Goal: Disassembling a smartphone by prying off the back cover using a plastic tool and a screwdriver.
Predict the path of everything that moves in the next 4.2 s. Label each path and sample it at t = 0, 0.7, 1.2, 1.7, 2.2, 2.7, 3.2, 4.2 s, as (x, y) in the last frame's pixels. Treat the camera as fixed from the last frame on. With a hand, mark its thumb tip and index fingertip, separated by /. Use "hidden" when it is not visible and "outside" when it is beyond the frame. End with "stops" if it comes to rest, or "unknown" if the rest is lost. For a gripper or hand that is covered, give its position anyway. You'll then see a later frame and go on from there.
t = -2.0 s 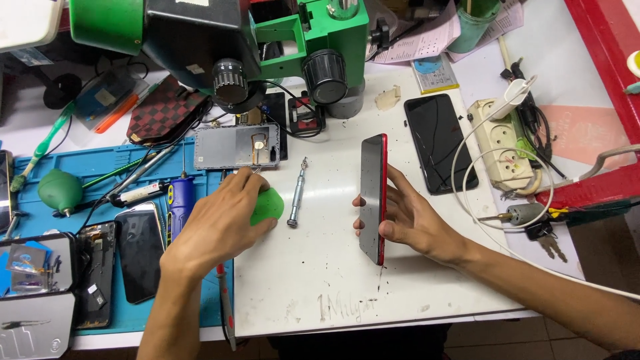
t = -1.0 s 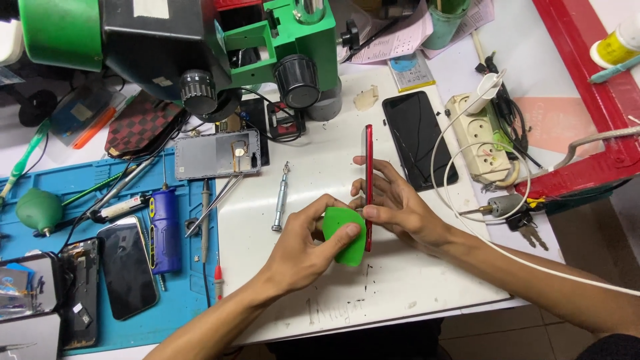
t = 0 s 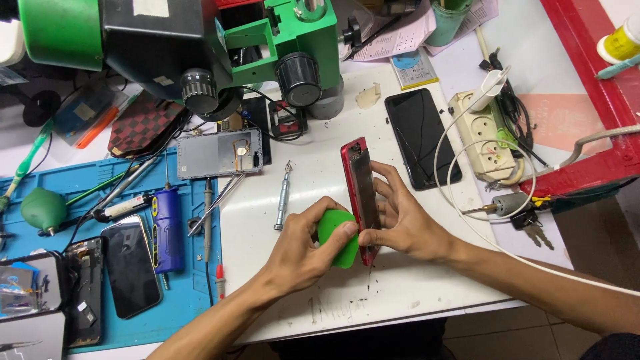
red-framed smartphone: (361, 200) (363, 220) (360, 218) (358, 247) (378, 213) (380, 220) stops
green plastic pry pick: (337, 238) (331, 231) (317, 221) (287, 198) (288, 183) (304, 197) (300, 197) (308, 197)
left hand: (355, 226)/(351, 223) (338, 214)/(338, 217) (319, 200)/(324, 210) (284, 173)/(289, 190) (297, 178)/(294, 171) (315, 194)/(317, 197) (311, 193)/(314, 196) (316, 195)/(317, 202)
right hand: (356, 243)/(364, 166) (350, 264)/(340, 172) (353, 260)/(348, 176) (358, 287)/(324, 210) (383, 218)/(332, 194) (383, 227)/(334, 215) (383, 226)/(335, 216) (376, 228)/(337, 219)

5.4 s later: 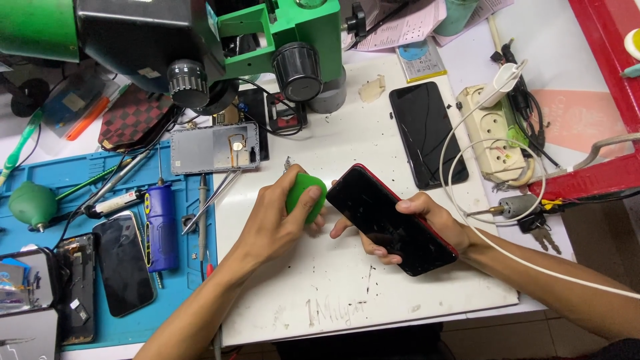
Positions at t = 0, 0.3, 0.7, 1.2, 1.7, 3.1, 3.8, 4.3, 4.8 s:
red-framed smartphone: (392, 221) (397, 234) (399, 243) (400, 251) (396, 254) (396, 260) (401, 255) (400, 255) (401, 250)
green plastic pry pick: (305, 198) (318, 204) (319, 209) (318, 216) (325, 215) (325, 219) (319, 218) stops
left hand: (322, 189)/(321, 198) (331, 201)/(328, 206) (333, 202)/(332, 209) (334, 210)/(336, 216) (336, 213)/(336, 217) (338, 229)/(324, 230) (337, 221)/(330, 224) (337, 217)/(332, 219) (337, 207)/(343, 213)
right hand: (395, 201)/(337, 216) (391, 240)/(334, 229) (391, 260)/(358, 259) (403, 260)/(359, 255) (405, 260)/(355, 260) (393, 268)/(355, 281) (403, 258)/(361, 267) (399, 255)/(355, 260) (404, 253)/(339, 219)

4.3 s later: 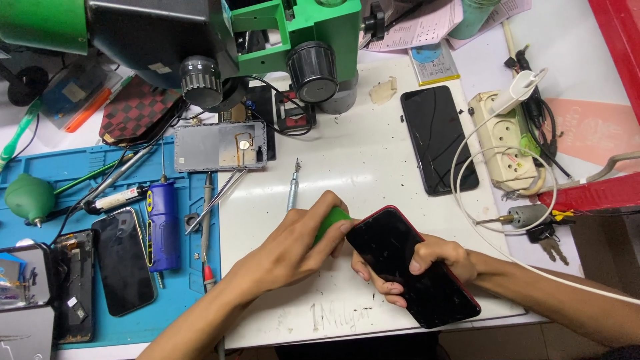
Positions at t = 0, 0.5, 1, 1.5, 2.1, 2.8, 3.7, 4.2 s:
red-framed smartphone: (412, 267) (415, 262) (404, 271) (406, 264) (400, 271) (400, 264) (399, 271) (374, 255)
green plastic pry pick: (331, 223) (331, 225) (333, 229) (340, 235) (335, 234) (337, 235) (339, 233) (325, 212)
left hand: (349, 226)/(343, 227) (351, 217)/(355, 222) (349, 225)/(355, 218) (354, 228)/(351, 233) (350, 228)/(346, 228) (351, 227)/(352, 229) (348, 223)/(347, 224) (332, 201)/(337, 203)
right hand: (412, 268)/(365, 269) (419, 267)/(349, 227) (410, 280)/(345, 215) (416, 275)/(355, 198) (402, 280)/(350, 205) (399, 270)/(346, 236) (399, 277)/(340, 211) (362, 244)/(367, 250)

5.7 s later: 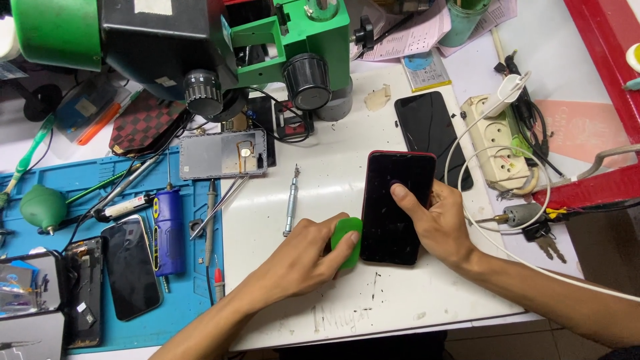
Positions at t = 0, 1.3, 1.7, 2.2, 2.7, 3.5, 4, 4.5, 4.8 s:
red-framed smartphone: (397, 207) (370, 219) (372, 233) (374, 236) (385, 244) (388, 233) stops
green plastic pry pick: (346, 242) (310, 229) (316, 236) (327, 242) (334, 250) (309, 209) (319, 216) (323, 219) (327, 218)
left hand: (356, 234)/(341, 253) (322, 206)/(335, 195) (335, 214)/(342, 202) (335, 220)/(335, 222) (342, 234)/(342, 236) (309, 204)/(319, 206) (309, 209)/(313, 218) (313, 213)/(321, 221) (322, 216)/(326, 220)
right hand: (395, 189)/(400, 203) (456, 257)/(353, 183) (419, 256)/(348, 207) (396, 269)/(334, 203) (397, 264)/(337, 220) (404, 249)/(337, 213) (393, 242)/(344, 240) (389, 240)/(350, 250) (388, 227)/(363, 251)

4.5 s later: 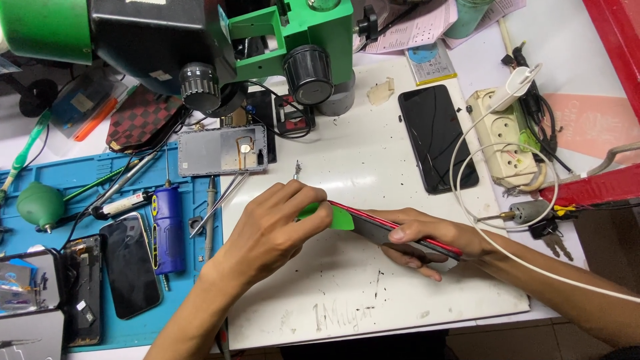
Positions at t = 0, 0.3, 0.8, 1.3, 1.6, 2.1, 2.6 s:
green plastic pry pick: (327, 215) (331, 214) (331, 215) (334, 222) (335, 224) (337, 223) (331, 215)
left hand: (317, 208)/(325, 217) (326, 212)/(330, 216) (321, 215)/(331, 216) (327, 216)/(336, 223) (332, 216)/(338, 221) (337, 213)/(339, 219) (324, 208)/(322, 214)
right hand: (395, 237)/(355, 246) (395, 223)/(368, 247) (393, 224)/(375, 251) (391, 233)/(370, 258) (392, 232)/(375, 257) (390, 235)/(375, 257) (389, 231)/(363, 253)

